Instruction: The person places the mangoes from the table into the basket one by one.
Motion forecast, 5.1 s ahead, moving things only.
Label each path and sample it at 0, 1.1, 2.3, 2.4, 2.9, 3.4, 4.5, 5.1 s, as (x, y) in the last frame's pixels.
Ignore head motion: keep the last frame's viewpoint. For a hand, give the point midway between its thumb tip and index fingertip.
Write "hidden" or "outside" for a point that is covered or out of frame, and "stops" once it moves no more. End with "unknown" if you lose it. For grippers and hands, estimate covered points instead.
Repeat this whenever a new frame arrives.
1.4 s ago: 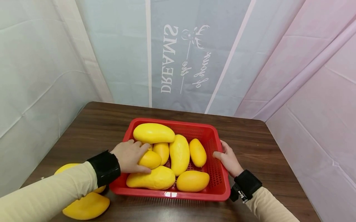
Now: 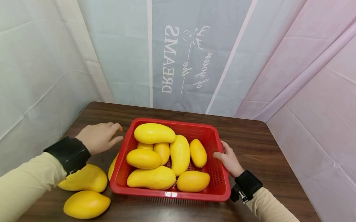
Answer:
small orange-yellow mango: (112, 168) (112, 168) hidden hidden (110, 176) (112, 166) (115, 142) (117, 128)
left hand: (122, 139) (119, 157) (125, 162) (126, 162) (126, 160) (126, 156) (116, 144) (118, 128)

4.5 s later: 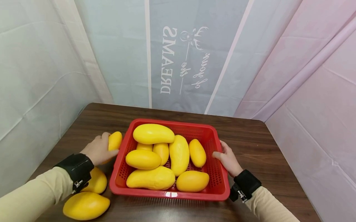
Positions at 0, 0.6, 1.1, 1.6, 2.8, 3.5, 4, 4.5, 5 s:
small orange-yellow mango: (114, 142) (116, 128) (135, 134) (143, 139) (156, 142) (164, 145) (169, 148) (170, 149) (173, 151)
left hand: (115, 145) (117, 129) (135, 136) (144, 140) (156, 143) (164, 146) (168, 148) (170, 149) (170, 150)

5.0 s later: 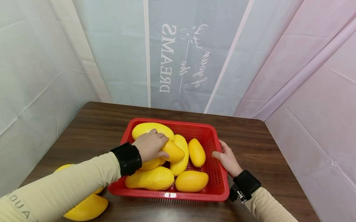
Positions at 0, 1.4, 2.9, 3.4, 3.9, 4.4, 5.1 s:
small orange-yellow mango: (172, 151) (173, 160) stops
long curved yellow mango: (82, 178) (82, 178) hidden (87, 178) (90, 176) (93, 171) (93, 159)
left hand: (170, 150) (125, 148) unknown

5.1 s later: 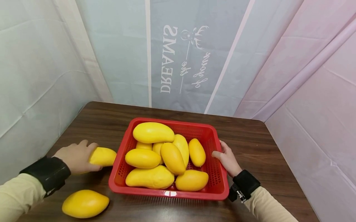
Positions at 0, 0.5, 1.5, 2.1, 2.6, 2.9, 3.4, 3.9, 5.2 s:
long curved yellow mango: (95, 158) (99, 137) (134, 126) (150, 132) (158, 134) (166, 135) (178, 137) (187, 140) (197, 150)
left hand: (98, 159) (99, 141) (135, 127) (151, 135) (160, 136) (168, 137) (181, 138) (189, 141) (199, 151)

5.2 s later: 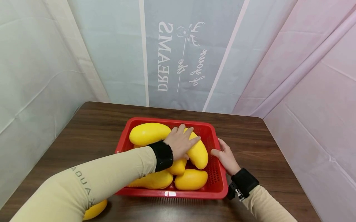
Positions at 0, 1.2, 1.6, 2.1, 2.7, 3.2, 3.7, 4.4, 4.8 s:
plump orange-yellow mango: (94, 210) (94, 210) (94, 210) (94, 210) (94, 210) (94, 210) (94, 210) (83, 206) (86, 205)
left hand: (198, 149) (165, 147) (149, 146) (142, 146) (128, 152) (111, 169) (103, 192) (96, 203) (95, 207)

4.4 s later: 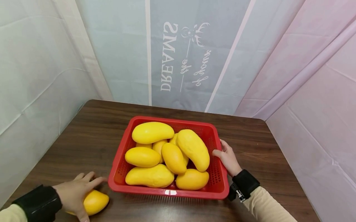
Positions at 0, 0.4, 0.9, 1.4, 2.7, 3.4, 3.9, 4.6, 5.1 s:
plump orange-yellow mango: (90, 202) (92, 200) (93, 188) (92, 174) (122, 152) (144, 168) (154, 175) (160, 175) (164, 176)
left hand: (99, 200) (98, 203) (97, 193) (98, 178) (129, 153) (146, 170) (158, 177) (164, 177) (167, 177)

